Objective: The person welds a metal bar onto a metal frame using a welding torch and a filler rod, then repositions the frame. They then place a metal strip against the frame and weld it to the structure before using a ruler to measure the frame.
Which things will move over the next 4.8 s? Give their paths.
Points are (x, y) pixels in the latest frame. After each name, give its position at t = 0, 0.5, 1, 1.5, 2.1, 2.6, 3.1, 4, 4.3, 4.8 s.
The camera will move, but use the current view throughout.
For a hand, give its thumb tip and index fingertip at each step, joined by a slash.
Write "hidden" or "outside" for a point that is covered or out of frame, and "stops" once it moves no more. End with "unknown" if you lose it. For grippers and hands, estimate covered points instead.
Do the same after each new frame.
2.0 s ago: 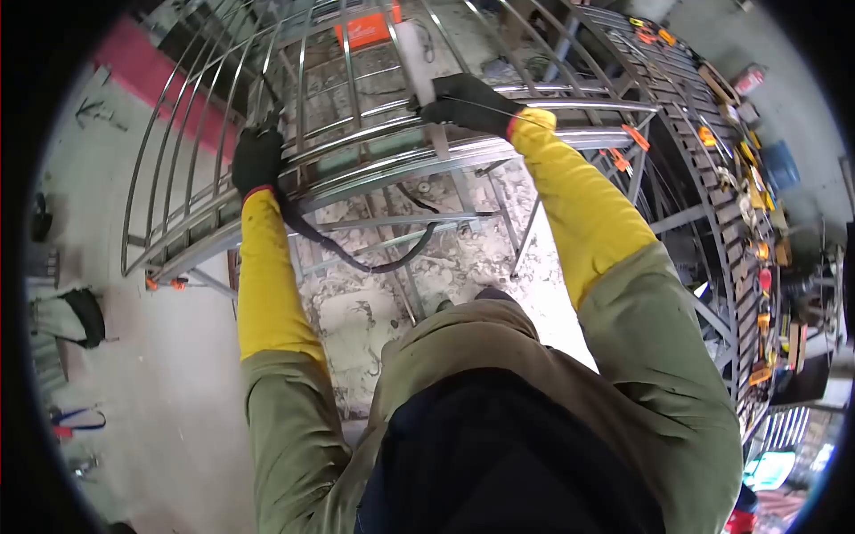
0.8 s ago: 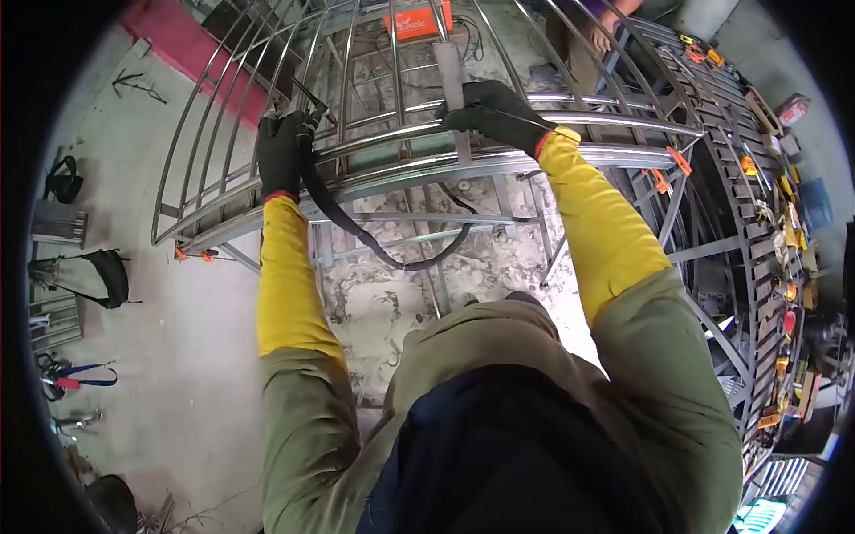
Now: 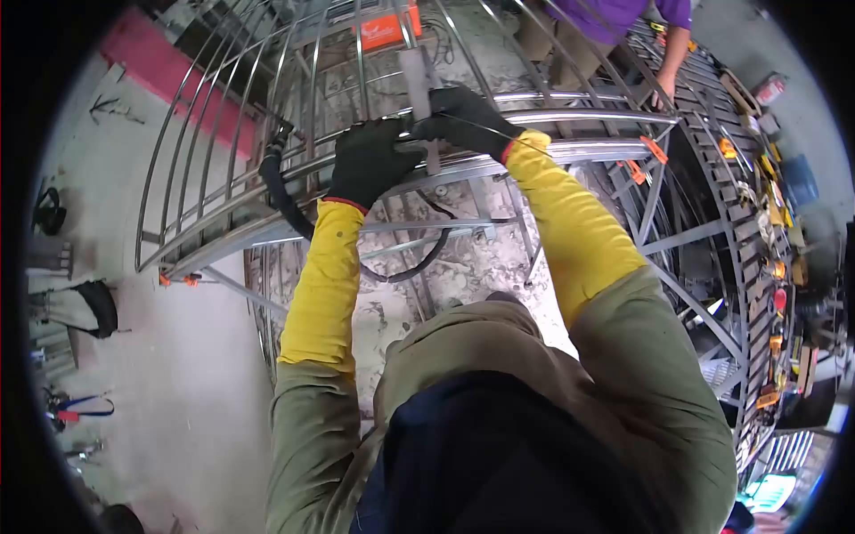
thin filler rod: (484, 128) (548, 143) (550, 266) (513, 248) (503, 223) (517, 234) (502, 271) (509, 285) (513, 290) hidden
right hand: (417, 130)/(415, 124) (474, 98)/(468, 88) (525, 221)/(517, 211) (486, 202)/(479, 186) (481, 179)/(475, 163) (500, 190)/(495, 174) (479, 230)/(474, 216) (483, 258)/(473, 245) (488, 263)/(479, 251) (454, 225)/(445, 219)

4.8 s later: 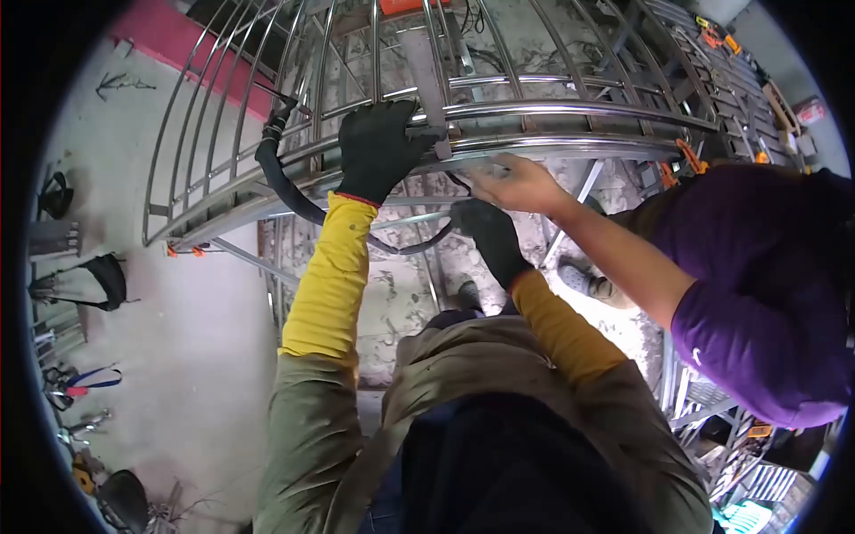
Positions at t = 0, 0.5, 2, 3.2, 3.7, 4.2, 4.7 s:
flat gray metal strip: (430, 91) (406, 94) (456, 87) stops
thin filler rod: hidden hidden (514, 271) (515, 202) (507, 203) (505, 219) (504, 257)
left hand: (437, 137)/(415, 113) (427, 129)/(420, 111) (473, 127)/(462, 111) (469, 124)/(461, 111) (469, 124)/(454, 113) (475, 128)/(461, 113) (476, 128)/(460, 114)
right hand: (462, 217)/(454, 209) (440, 191)/(434, 193) (475, 238)/(469, 239) (492, 147)/(483, 129) (485, 148)/(476, 125) (483, 160)/(474, 143) (483, 205)/(477, 193)

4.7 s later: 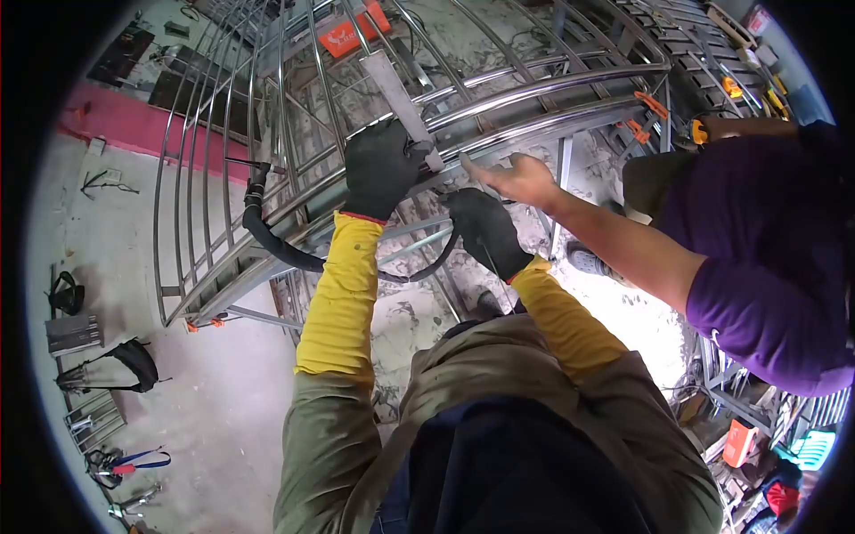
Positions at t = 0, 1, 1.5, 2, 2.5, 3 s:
thin filler rod: (492, 259) (484, 242) (476, 215) (529, 179) (472, 137) (468, 142)
right hand: (459, 215)/(448, 205) (452, 203)/(441, 192) (449, 177)/(439, 166) (484, 126)/(477, 105) (426, 136)/(410, 112) (418, 129)/(414, 116)

